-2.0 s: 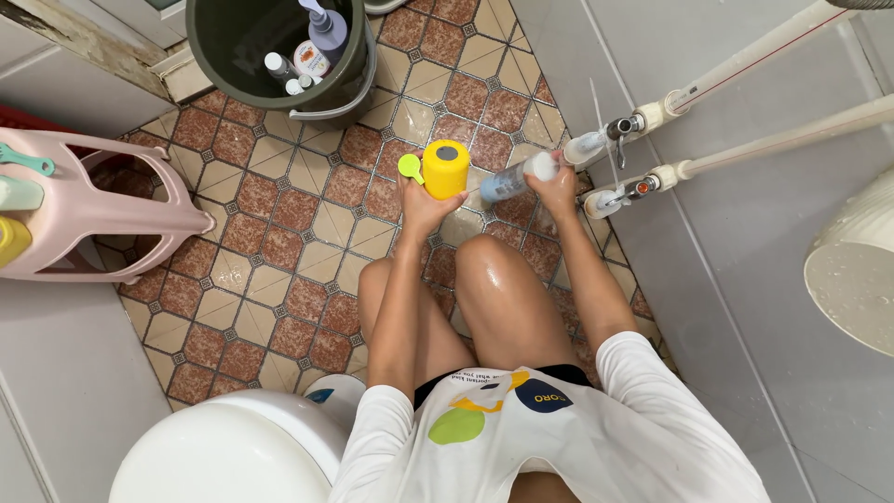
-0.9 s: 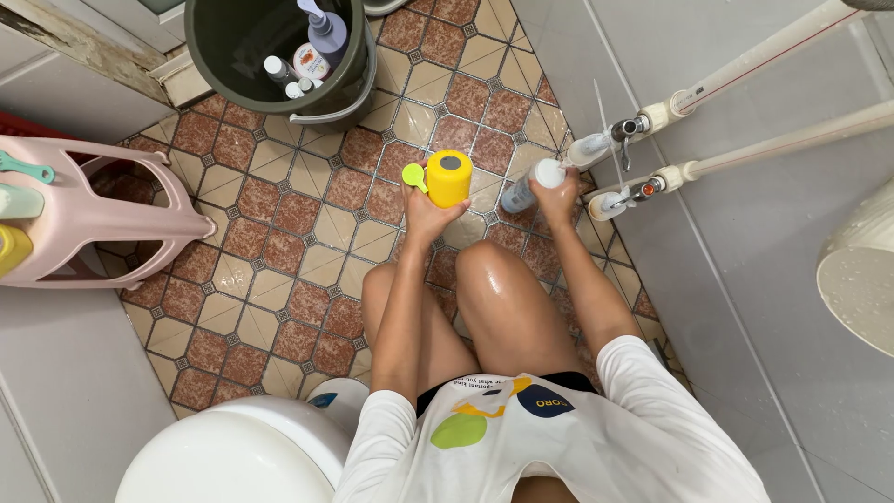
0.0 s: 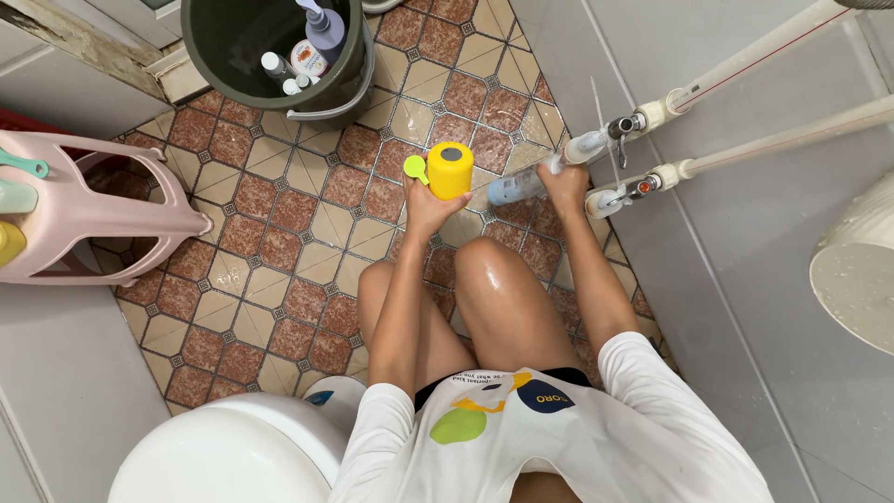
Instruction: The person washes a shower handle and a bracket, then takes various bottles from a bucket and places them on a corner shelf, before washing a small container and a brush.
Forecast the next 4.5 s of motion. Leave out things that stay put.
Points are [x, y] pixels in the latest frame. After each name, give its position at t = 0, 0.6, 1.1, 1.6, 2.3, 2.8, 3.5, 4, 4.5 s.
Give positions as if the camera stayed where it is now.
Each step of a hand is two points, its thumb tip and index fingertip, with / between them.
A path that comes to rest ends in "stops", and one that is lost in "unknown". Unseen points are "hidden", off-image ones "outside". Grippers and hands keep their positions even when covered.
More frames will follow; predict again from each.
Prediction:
clear blue bottle with white cap: [524, 183] [530, 171] [522, 171] [523, 178] [557, 178] [517, 166] [445, 150] hidden hidden
yellow bottle cap with grey dot: [450, 169] [451, 173] [446, 177] [447, 176] [463, 168] [450, 166] [383, 171] [196, 56] hidden
yellow bottle with green pump: [422, 179] [423, 183] [417, 186] [419, 185] [433, 175] [421, 174] [346, 193] [52, 122] hidden
left hand: [468, 196]/[434, 157] [470, 199]/[435, 161] [465, 202]/[437, 167] [465, 200]/[429, 163] [479, 196]/[446, 154] [467, 194]/[436, 153] [420, 203]/[357, 158] [326, 201]/outside unknown
right hand: [539, 166]/[559, 156] [533, 170]/[558, 156] [527, 174]/[549, 160] [533, 169]/[564, 151] [562, 175]/[621, 146] [527, 166]/[568, 137] [438, 180]/[476, 117] unknown

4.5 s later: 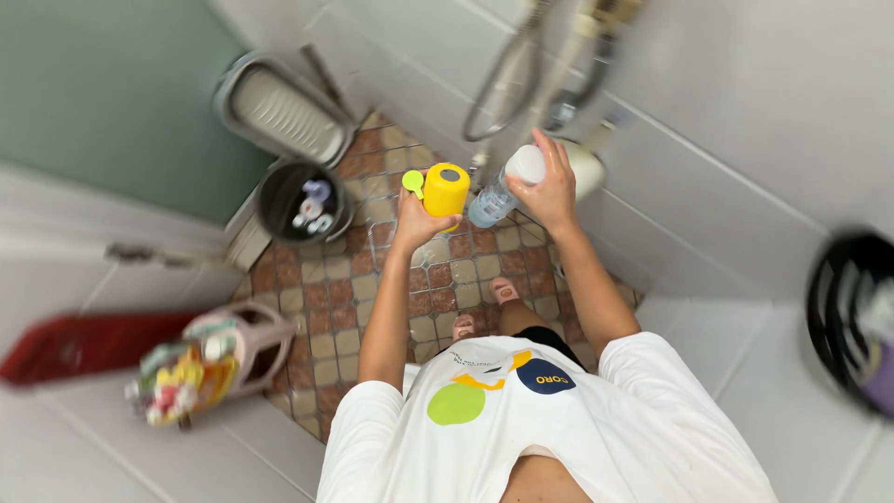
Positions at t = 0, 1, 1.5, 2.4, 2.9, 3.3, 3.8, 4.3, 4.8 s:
clear blue bottle with white cap: [504, 187] outside outside outside outside outside outside outside outside
yellow bottle cap with grey dot: [446, 189] [761, 259] [761, 257] [799, 257] outside outside outside outside outside
yellow bottle with green pump: [420, 194] [729, 242] [727, 242] [763, 242] outside outside outside outside outside
left hand: [457, 216]/[436, 174] [751, 293]/[766, 233] [757, 291]/[763, 235] [795, 293]/[805, 237] outside outside outside outside outside
right hand: [510, 178]/[532, 135] outside outside outside outside outside outside outside outside

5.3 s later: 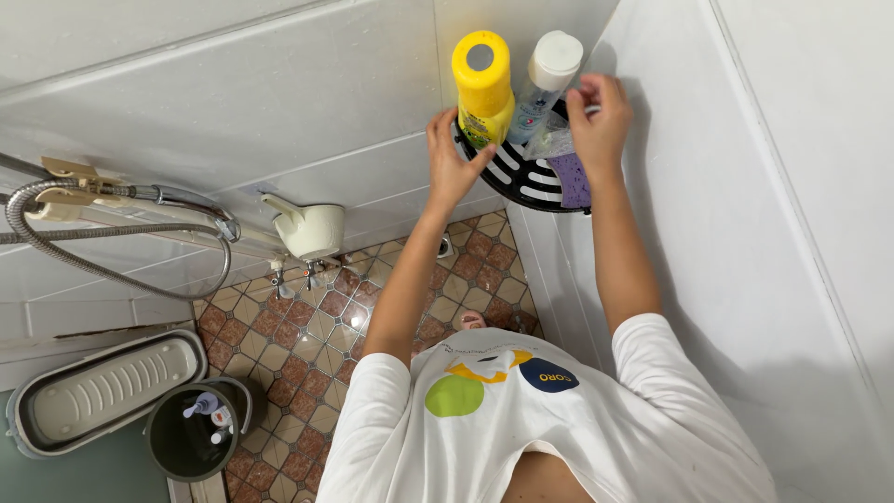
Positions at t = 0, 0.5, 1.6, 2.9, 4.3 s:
small clear plastic bag: [550, 140] [552, 141] [473, 180] [436, 206] [445, 193]
left hand: [492, 149]/[453, 112] [532, 168]/[539, 132] [439, 177]/[456, 173] [416, 198]/[417, 183] [449, 171]/[445, 168]
right hand: [568, 94]/[578, 80] [568, 146]/[578, 131] [511, 181]/[512, 174] [452, 193]/[454, 179] [459, 168]/[463, 159]

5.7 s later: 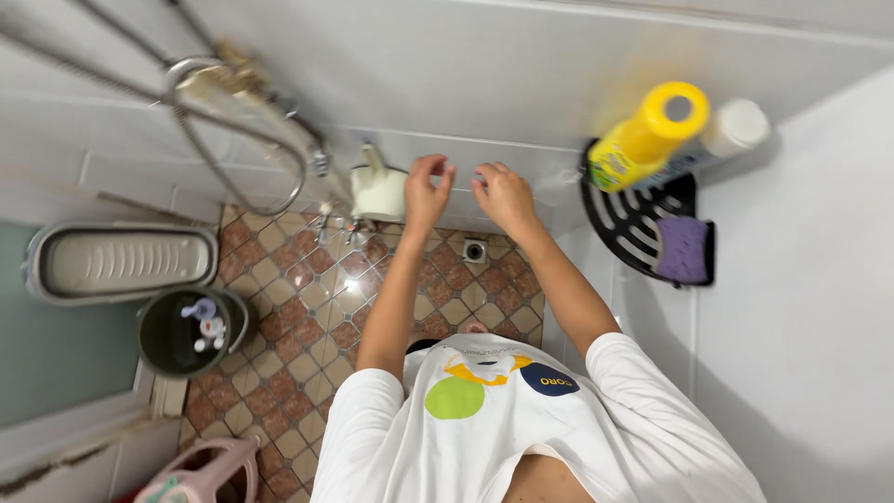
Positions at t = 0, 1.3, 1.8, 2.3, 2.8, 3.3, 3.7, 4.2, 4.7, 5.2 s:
chrome shower handle with hose: [304, 137] [311, 168] [297, 192] [354, 244] [337, 253] [401, 285] [421, 336] [431, 355] [465, 390] [519, 374]
beige claw clip: [237, 73] [237, 108] [196, 47] stops
left hand: [451, 167]/[443, 159] [318, 155]/[317, 154] [287, 187]/[287, 173] [333, 257]/[355, 261] outside outside/[74, 43] [227, 174]/[247, 186] [322, 239]/[338, 235] [461, 286]/[467, 286] [600, 284]/[602, 281]
right hand: [475, 181]/[479, 173] [268, 123]/[275, 114] [303, 151]/[337, 129] [366, 219]/[397, 213] [356, 225]/[372, 215] [447, 272]/[459, 271] [465, 337]/[480, 338] [474, 352]/[492, 361] [506, 375]/[530, 383] [549, 357]/[580, 361]

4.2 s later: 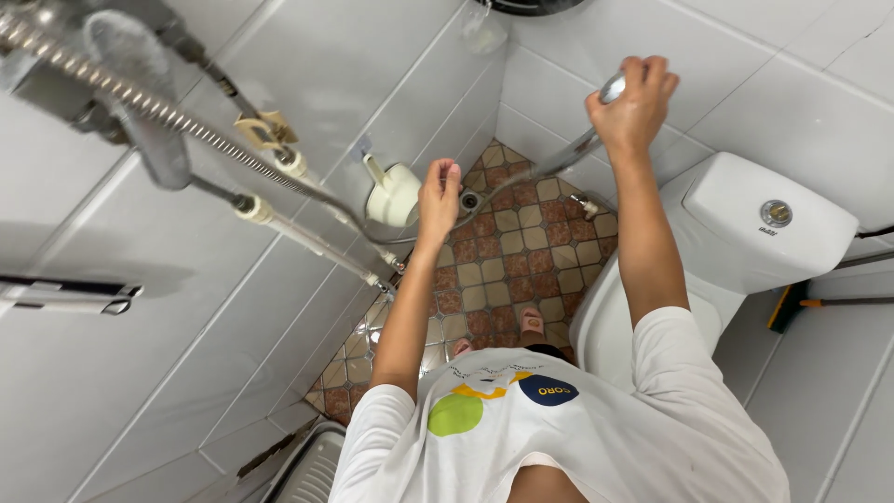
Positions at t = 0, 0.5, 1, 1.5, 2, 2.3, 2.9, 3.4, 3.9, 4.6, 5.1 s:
purple sponge: outside outside outside outside outside [674, 70] [758, 187] stops
chrome shower handle with hose: [590, 133] [630, 113] [633, 82] [637, 25] [639, 56] [685, 159] [753, 252] [729, 221] [705, 166] [589, 208] [471, 222]
left hand: [456, 166]/[455, 164] [539, 109]/[538, 117] [581, 36]/[579, 34] outside outside [659, 83]/[643, 66] [742, 193]/[720, 184] [719, 179]/[717, 183] [550, 124]/[558, 136] [429, 170]/[396, 163] [283, 135]/[206, 131]
right hand: [605, 96]/[622, 70] [634, 77]/[653, 48] [631, 55]/[648, 25] [635, 11]/outside [641, 37]/[662, 7] [694, 137]/[723, 119] [775, 238]/[806, 233] [741, 203]/[769, 189] [710, 140]/[740, 122] [578, 171]/[590, 142] [456, 191]/[461, 162]

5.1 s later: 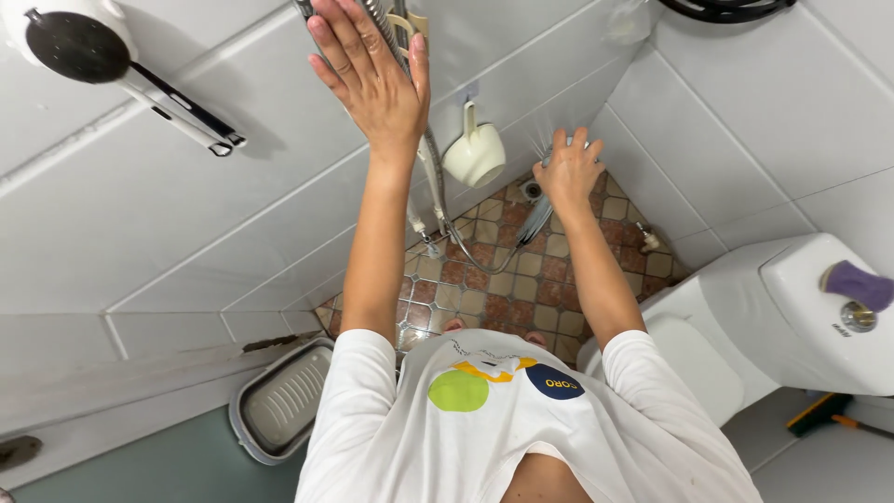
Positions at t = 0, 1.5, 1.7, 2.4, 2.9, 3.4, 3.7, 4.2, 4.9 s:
chrome shower handle with hose: [542, 204] [434, 108] [439, 138] [449, 99] [439, 83] [428, 92] [434, 107] [433, 110] [421, 134]
beige claw clip: [408, 34] [408, 34] [414, 24] [460, 26] [443, 27] [418, 32] [420, 55] stops
left hand: [414, 43]/[347, 13] [440, 84]/[437, 106] [422, 96]/[422, 107] [416, 51]/[418, 75] [404, 10]/[401, 32] [393, 30]/[392, 37] [394, 59]/[391, 60] [400, 83]/[378, 63] [399, 70]/[380, 53]
right hand: [540, 168]/[558, 141] [445, 65]/[450, 58] [410, 66]/[432, 47] [470, 53]/[479, 42] [452, 62]/[462, 53] [418, 62]/[428, 36] [424, 71]/[431, 45] [432, 73]/[440, 47] [426, 73]/[433, 55]

